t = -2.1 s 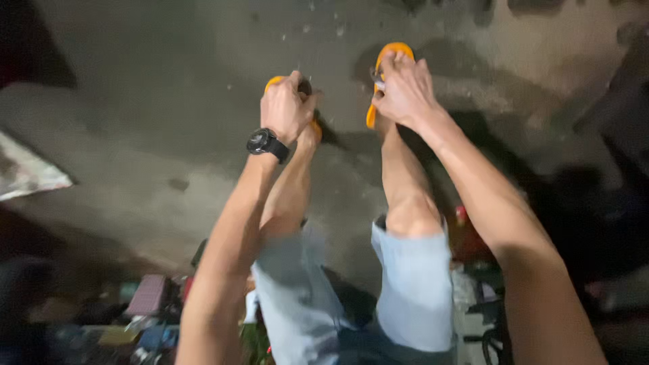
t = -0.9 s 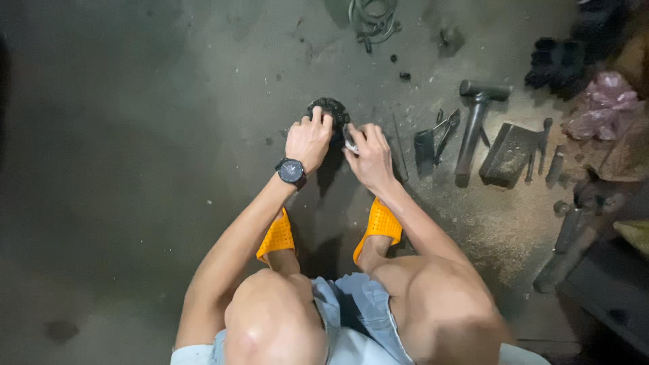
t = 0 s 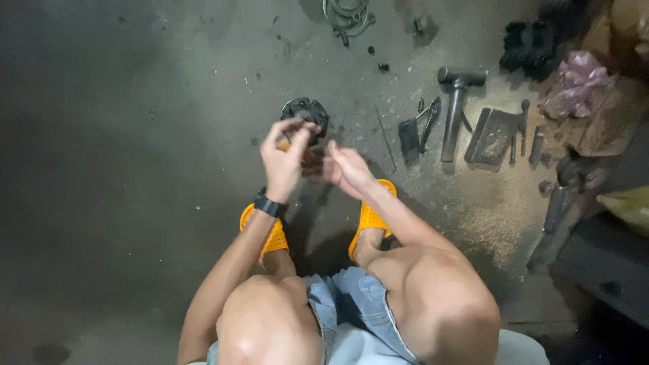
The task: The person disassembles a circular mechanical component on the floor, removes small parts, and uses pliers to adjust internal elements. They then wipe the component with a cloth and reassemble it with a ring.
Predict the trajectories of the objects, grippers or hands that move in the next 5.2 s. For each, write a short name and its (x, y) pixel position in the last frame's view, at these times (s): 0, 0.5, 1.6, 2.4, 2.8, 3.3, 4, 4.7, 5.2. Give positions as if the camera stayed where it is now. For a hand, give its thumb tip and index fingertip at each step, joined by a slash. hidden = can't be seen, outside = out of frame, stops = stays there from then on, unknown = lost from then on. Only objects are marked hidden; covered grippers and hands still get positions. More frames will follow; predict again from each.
round dark clutch hub plate: (304, 117) (304, 117) (324, 126) (322, 131) (326, 129) (329, 139) (322, 131) stops
curved clutch shoe: (292, 145) (321, 155) (281, 125) (284, 113) (285, 111) (304, 99) (314, 94) stops
curved clutch shoe: hidden hidden (329, 150) (335, 156) (338, 160) (326, 171) hidden hidden hidden
curved clutch shoe: (316, 162) (365, 135) hidden (352, 162) (358, 125) (358, 133) (359, 145) (359, 145) hidden
left hand: (307, 128)/(303, 120) (312, 144)/(313, 139) (319, 132)/(319, 131) (345, 164)/(347, 167) (320, 129)/(314, 122) (323, 143)/(324, 134) (341, 137)/(341, 127) (340, 157)/(340, 156) (329, 145)/(333, 139)
right hand: (331, 145)/(316, 158) (374, 116)/(371, 121) (328, 163)/(327, 152) (358, 155)/(360, 156) (351, 131)/(353, 112) (348, 154)/(344, 137) (359, 128)/(362, 129) (343, 160)/(342, 154) (338, 142)/(339, 143)

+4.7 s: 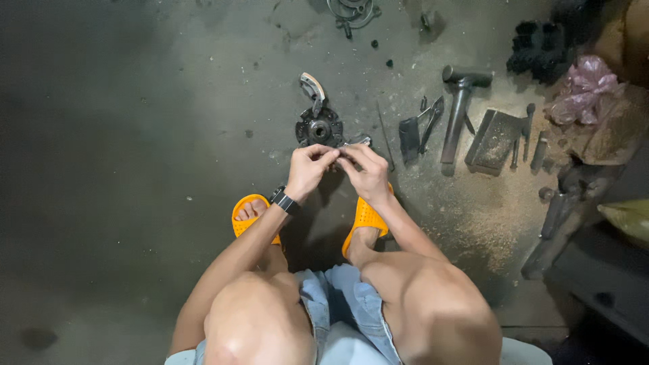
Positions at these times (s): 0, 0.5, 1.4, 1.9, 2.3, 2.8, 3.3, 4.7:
curved clutch shoe: (312, 87) (312, 87) (312, 87) (305, 95) (301, 92) (281, 145) stops
curved clutch shoe: hidden hidden hidden hidden (310, 172) (353, 147) (351, 149) (338, 149)
curved clutch shoe: (358, 141) hidden hidden (339, 123) (326, 118) (307, 111) stops
small black rubber damper: (389, 63) (389, 63) (389, 63) (389, 63) (399, 88) (361, 97) (335, 165) (329, 142)
left hand: (337, 153)/(337, 152) (327, 141)/(330, 135) (321, 135)/(322, 125) (315, 142)/(318, 133) (330, 132)/(341, 116) (333, 134)/(327, 114) (334, 169)/(336, 162) (324, 148)/(325, 142)
right hand: (339, 157)/(339, 150) (336, 138)/(336, 139) (333, 117)/(333, 117) (391, 102)/(412, 83) (398, 93)/(398, 89) (356, 107)/(359, 97) (338, 170)/(342, 166) (338, 135)/(339, 132)

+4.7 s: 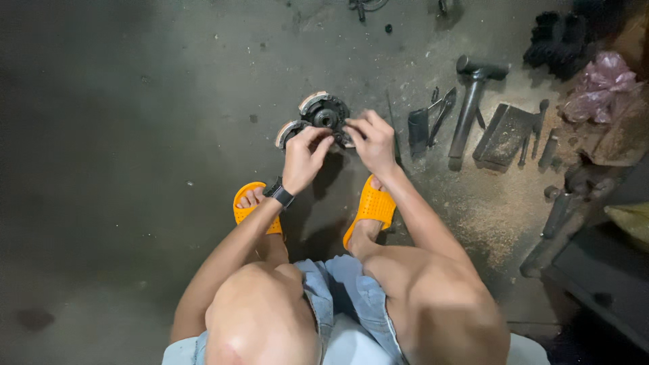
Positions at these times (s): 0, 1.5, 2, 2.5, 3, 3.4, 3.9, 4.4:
round dark clutch hub plate: (326, 118) (329, 117) (313, 111) (312, 113) (312, 113) (312, 113) (314, 118) (321, 119)
curved clutch shoe: (346, 139) (347, 117) (313, 89) (309, 93) (309, 93) (309, 93) (317, 93) hidden
small black rubber damper: (388, 28) (388, 28) (388, 28) (368, 78) (336, 144) (328, 145) hidden hidden
left hand: (331, 138)/(332, 132) (327, 130)/(325, 89) (313, 134)/(285, 121) (332, 121)/(334, 110) (334, 148)/(335, 139) (328, 148)/(331, 144) (302, 151)/(320, 104) (317, 155)/(323, 98)
right hand: (346, 125)/(347, 122) (393, 128)/(404, 98) (387, 59)/(391, 72) (360, 85)/(362, 78) (342, 142)/(342, 148) (330, 146)/(330, 144) (331, 122)/(332, 115) (337, 147)/(341, 119)

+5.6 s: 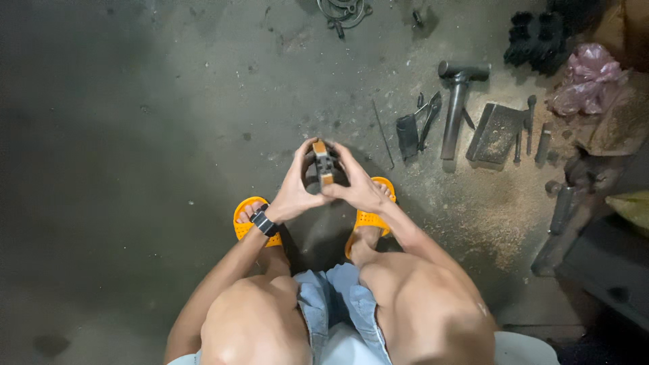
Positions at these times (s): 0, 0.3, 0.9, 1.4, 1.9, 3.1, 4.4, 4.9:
round dark clutch hub plate: (323, 167) (319, 186) (323, 179) (320, 165) (317, 157) (299, 123) stops
metal pliers: (429, 118) (429, 118) (429, 118) (429, 118) (429, 118) (429, 118) (431, 119) (492, 125)
small coil spring: hidden hidden hidden hidden hidden (314, 144) (309, 177) (299, 174)
left hand: (336, 196)/(315, 137) (312, 168)/(326, 175) (330, 209)/(318, 146) (303, 147)/(318, 164) (330, 187)/(311, 120) (308, 153)/(312, 140) (309, 185)/(313, 173) (304, 182)/(305, 169)
right hand: (317, 196)/(323, 142) (314, 223)/(308, 154) (316, 201)/(321, 145) (309, 201)/(310, 136) (320, 170)/(323, 126) (311, 152)/(313, 150) (426, 108)/(437, 106) (488, 114)/(511, 111)

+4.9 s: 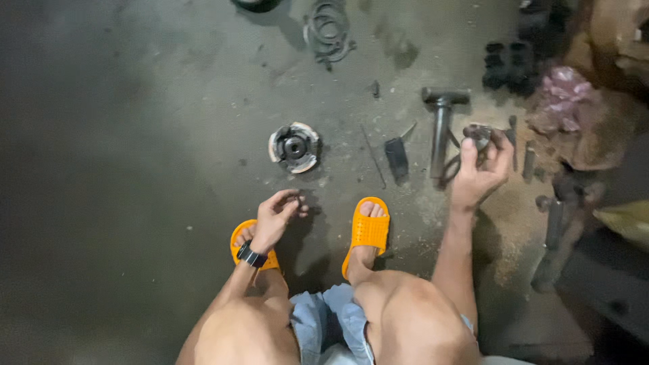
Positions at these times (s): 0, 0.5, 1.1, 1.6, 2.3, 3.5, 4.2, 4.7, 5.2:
metal pliers: (471, 145) (373, 149) (317, 184) (334, 172) (303, 195) (310, 202) (309, 194) stops
small coil spring: (295, 197) (280, 165) (280, 163) (275, 164) (285, 178) (294, 187) (283, 178) (282, 173) (286, 180)
left hand: (300, 204)/(301, 192) (282, 171)/(280, 160) (280, 168)/(280, 157) (274, 170)/(275, 159) (282, 180)/(284, 173) (285, 192)/(297, 186) (282, 185)/(279, 178) (279, 176)/(277, 164) (282, 185)/(288, 179)
right hand: (466, 135)/(487, 132) (356, 149)/(350, 152) (312, 191)/(304, 202) (324, 185)/(316, 187) (303, 200)/(298, 204) (308, 211)/(314, 220) (307, 204)/(314, 219) (302, 199)/(304, 215) (306, 201)/(312, 212)

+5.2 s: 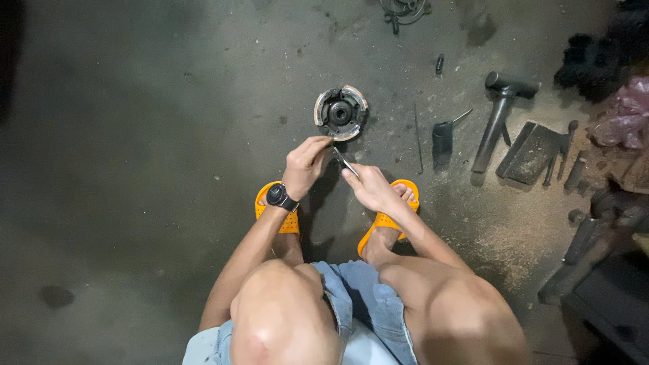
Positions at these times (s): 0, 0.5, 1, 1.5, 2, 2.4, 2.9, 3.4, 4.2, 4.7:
round dark clutch hub plate: (341, 113) (341, 113) (341, 113) (341, 113) (341, 113) (341, 113) (341, 108) (341, 105) (341, 96) (337, 99)
metal pliers: (345, 163) (346, 162) (347, 167) (348, 164) (374, 147) (398, 142) (395, 122) (370, 117) (403, 120) (400, 140)
small coil spring: (331, 143) (334, 143) (337, 149) (337, 147) (351, 160) (344, 129) hidden hidden hidden hidden
left hand: (325, 147)/(333, 142) (331, 149)/(337, 143) (329, 151)/(340, 150) (334, 150)/(340, 147) (349, 166)/(346, 159) (341, 135)/(343, 132) (353, 119)/(350, 118) (353, 118)/(351, 115) (365, 122)/(365, 99) (326, 138)/(327, 126)
right hand: (346, 169)/(349, 181) (347, 171)/(351, 181) (344, 177)/(348, 185) (346, 172)/(350, 185) (360, 162)/(361, 159) (397, 152)/(401, 138) (389, 111)/(385, 113) (361, 103)/(358, 107) (385, 113)/(389, 118) (409, 153)/(409, 143)

